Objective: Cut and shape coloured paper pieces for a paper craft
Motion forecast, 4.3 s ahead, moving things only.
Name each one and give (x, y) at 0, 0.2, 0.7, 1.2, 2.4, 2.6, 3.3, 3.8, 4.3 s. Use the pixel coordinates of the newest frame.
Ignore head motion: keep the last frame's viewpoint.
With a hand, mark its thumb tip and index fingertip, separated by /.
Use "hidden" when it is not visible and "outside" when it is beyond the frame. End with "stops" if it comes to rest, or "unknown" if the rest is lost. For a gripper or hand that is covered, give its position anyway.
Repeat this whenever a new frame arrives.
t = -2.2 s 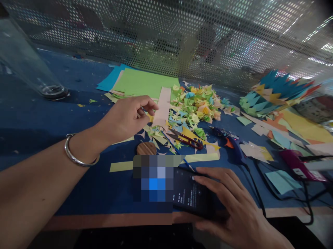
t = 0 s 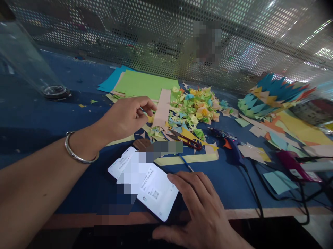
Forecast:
right hand: (152, 240)/(171, 178) (152, 239)/(171, 178) (153, 238)/(170, 179) (151, 247)/(168, 180) (154, 244)/(164, 184) (152, 244)/(160, 185) (154, 241)/(163, 191) (153, 241)/(163, 193) (153, 238)/(161, 191)

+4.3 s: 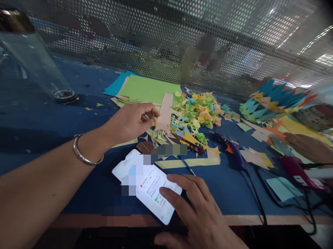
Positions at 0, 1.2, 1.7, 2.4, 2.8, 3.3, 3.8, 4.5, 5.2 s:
smartphone: (147, 186) (147, 186) (147, 186) (147, 186) (148, 185) (140, 186) (128, 187) stops
left hand: (157, 121)/(159, 117) (154, 121)/(159, 117) (151, 117)/(160, 118) (138, 105)/(138, 105) (132, 108)/(132, 107) (133, 111)/(134, 109) (135, 110)/(137, 108) (140, 113)/(142, 111) (141, 116)/(142, 114)
right hand: (156, 241)/(165, 193) (157, 239)/(167, 191) (158, 239)/(168, 188) (160, 229)/(169, 181) (163, 223)/(169, 180) (155, 227)/(161, 181) (139, 247)/(147, 180) (149, 216)/(147, 187) (156, 199)/(152, 174)

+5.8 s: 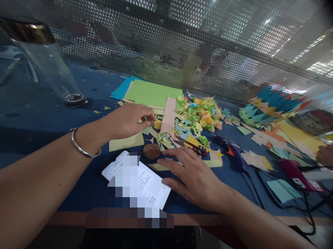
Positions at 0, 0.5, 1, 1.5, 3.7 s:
dark red thread snips: (193, 147) (188, 145) (195, 139) (192, 120) (203, 124)
pale yellow paper piece: (126, 142) (126, 142) (126, 141) (129, 135) hidden
left hand: (152, 122)/(153, 123) (153, 126)/(155, 127) (139, 137)/(136, 124) (135, 131)/(129, 129) (156, 152)/(153, 142)
right hand: (165, 181)/(160, 163) (189, 147)/(189, 145) (198, 144)/(201, 145) (189, 127)/(193, 129) (194, 125)/(200, 133)

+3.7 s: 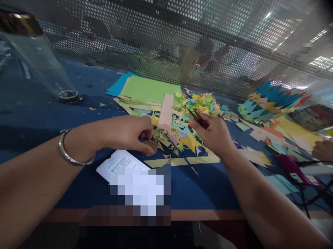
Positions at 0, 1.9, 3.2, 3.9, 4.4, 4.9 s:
dark red thread snips: (200, 120) (194, 122) (187, 134) (187, 137) (192, 125) (194, 124)
round wooden disc: (149, 147) (176, 121) (170, 126) (169, 128) (170, 128) (173, 130)
pale pink paper strip: (166, 112) (173, 107) (170, 112) (168, 111) (173, 108) (177, 116)
right hand: (190, 121)/(196, 130) (182, 124)/(192, 133) (174, 136)/(176, 119) (174, 138)/(176, 122) (179, 127)/(185, 122) (180, 128)/(185, 131)

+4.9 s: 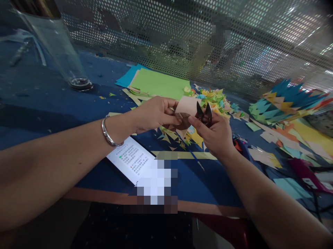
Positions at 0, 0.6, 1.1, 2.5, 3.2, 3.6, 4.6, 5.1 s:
dark red thread snips: (205, 116) (205, 118) (202, 117) hidden (200, 112) (197, 112) stops
round wooden disc: (182, 121) (180, 119) (181, 120) (178, 109) (183, 112) stops
pale pink paper strip: (187, 107) (186, 107) (186, 103) (185, 95) (189, 96) (189, 98) (192, 99) (193, 98)
left hand: (186, 123)/(190, 115) (181, 121)/(181, 120) (182, 122)/(182, 121) (181, 110)/(180, 111) (186, 113)/(186, 111) (185, 114)/(186, 113) (185, 113)/(185, 95) (184, 112)/(186, 92)
right hand: (189, 119)/(194, 124) (192, 117)/(198, 113) (190, 119)/(191, 116) unknown

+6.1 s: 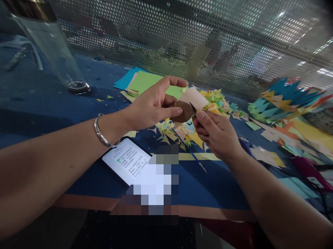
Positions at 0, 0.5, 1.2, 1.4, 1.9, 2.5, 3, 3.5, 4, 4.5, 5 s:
dark red thread snips: (196, 111) (195, 111) (194, 113) (193, 113) (193, 114) (195, 111) (202, 112) (204, 112) (197, 115) stops
round wooden disc: (182, 111) (182, 110) (181, 112) (181, 113) (181, 114) (174, 108) (179, 119) (180, 117) (177, 109) (177, 105) (180, 114)
pale pink paper strip: (194, 98) (197, 100) (198, 103) (197, 104) (197, 106) (191, 99) (192, 108) (192, 108) (195, 103) (194, 98) (203, 103)
left hand: (185, 114)/(187, 87) (185, 112)/(186, 92) (184, 116)/(188, 86) (183, 117)/(188, 90) (184, 117)/(184, 96) (179, 110)/(178, 88) (186, 122)/(189, 98) (191, 119)/(185, 119) (187, 111)/(182, 110) (188, 104)/(182, 105) (189, 114)/(187, 115)
right hand: (198, 111)/(197, 127) (197, 111)/(196, 127) (196, 112)/(196, 128) (194, 113)/(196, 129) (193, 115)/(194, 130) (194, 115)/(198, 128) (188, 120)/(192, 121) (191, 120)/(195, 121) (201, 110)/(193, 125) (199, 109)/(195, 127) (199, 110)/(195, 127)

